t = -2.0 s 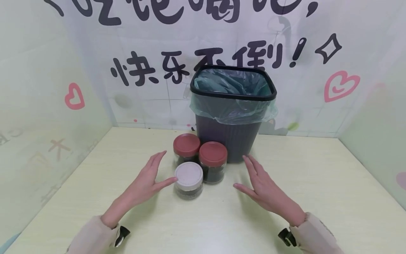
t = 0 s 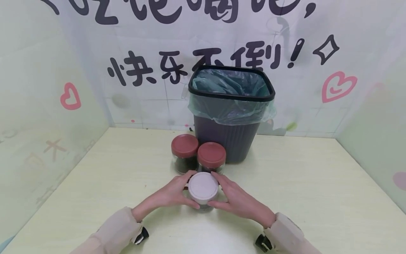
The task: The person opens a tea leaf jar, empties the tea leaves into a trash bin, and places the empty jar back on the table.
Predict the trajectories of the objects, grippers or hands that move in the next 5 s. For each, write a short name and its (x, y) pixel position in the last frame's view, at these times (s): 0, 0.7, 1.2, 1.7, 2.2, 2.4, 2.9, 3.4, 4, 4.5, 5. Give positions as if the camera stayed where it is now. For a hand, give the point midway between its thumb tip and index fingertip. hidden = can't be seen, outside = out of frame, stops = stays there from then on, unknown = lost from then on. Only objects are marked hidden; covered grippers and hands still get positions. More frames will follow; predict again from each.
short clear glass tea jar: (204, 198) (218, 200) (221, 200) stops
white round jar lid: (203, 186) (218, 189) (222, 189) stops
left hand: (195, 190) (210, 192) (214, 196) stops
right hand: (204, 187) (208, 191) (212, 189) stops

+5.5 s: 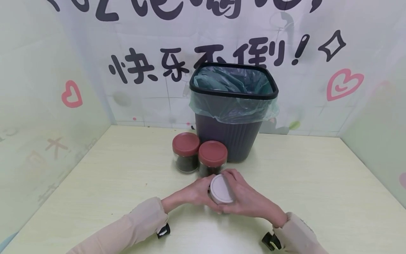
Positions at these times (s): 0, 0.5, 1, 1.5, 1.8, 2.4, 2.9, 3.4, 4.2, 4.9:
white round jar lid: (223, 188) (223, 188) (223, 188) (223, 187) (223, 187) (223, 187) (225, 187) (237, 179) (258, 172) (257, 172)
right hand: (213, 189) (212, 189) (214, 187) (214, 187) (212, 190) (215, 188) (217, 186) (230, 176) (251, 173) (251, 170)

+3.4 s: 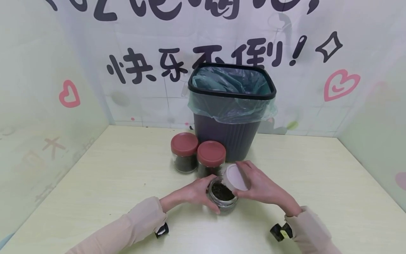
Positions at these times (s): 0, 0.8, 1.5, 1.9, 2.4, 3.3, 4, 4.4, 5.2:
short clear glass tea jar: (223, 196) (224, 195) (221, 197) (208, 189) (181, 144) (182, 58) (207, 58) (215, 63) (214, 66)
white round jar lid: (236, 179) (256, 172) stops
left hand: (214, 194) (216, 196) (214, 198) (202, 189) (177, 143) (175, 59) (202, 60) (208, 63) (207, 61)
right hand: (229, 176) (249, 173) (249, 170) (254, 155) (270, 115) (259, 81) (261, 88) stops

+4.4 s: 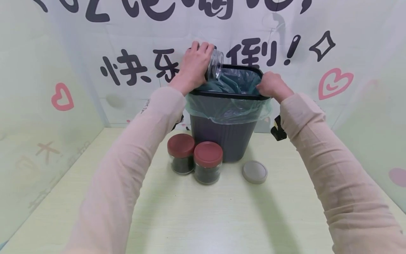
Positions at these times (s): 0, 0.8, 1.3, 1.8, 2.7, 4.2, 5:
short clear glass tea jar: (209, 64) (209, 66) (211, 65) (213, 65) (216, 62) (216, 65) (204, 46)
left hand: (203, 64) (202, 61) (207, 60) (213, 61) (218, 64) (211, 68) (197, 47)

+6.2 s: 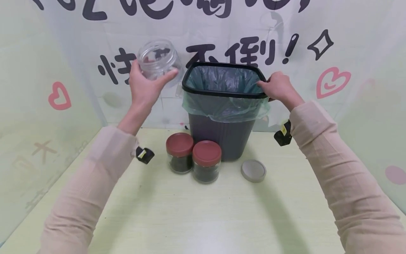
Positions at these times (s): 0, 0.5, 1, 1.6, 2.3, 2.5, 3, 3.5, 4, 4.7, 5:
short clear glass tea jar: (160, 63) (167, 121) (198, 163) (220, 186) (234, 186) (236, 186) (236, 182) (242, 178) (247, 172) (249, 166) (250, 164)
white round jar lid: (253, 170) (253, 170) (253, 170) (253, 170) (253, 170) (253, 170) (253, 170) (253, 170) (260, 165) (265, 162) (265, 162)
left hand: (157, 63) (163, 118) (193, 160) (216, 184) (229, 184) (229, 184) (229, 182) (234, 178) (237, 173) (237, 167) (238, 169)

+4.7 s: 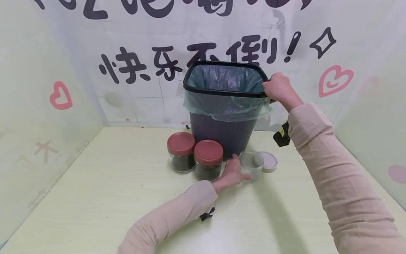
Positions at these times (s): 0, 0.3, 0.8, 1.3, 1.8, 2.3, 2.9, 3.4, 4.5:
tea jar with red lid: (208, 160) (208, 160) (208, 160) (208, 160) (204, 163) (206, 162) (209, 165) (212, 170) (213, 174)
left hand: (238, 167) (239, 168) (240, 164) (225, 145) (200, 149) (201, 152) (203, 155) (204, 161) (212, 173)
right hand: (262, 87) (262, 87) (259, 86) (277, 90) (254, 133) (212, 152) (209, 158) (212, 164) (207, 165)

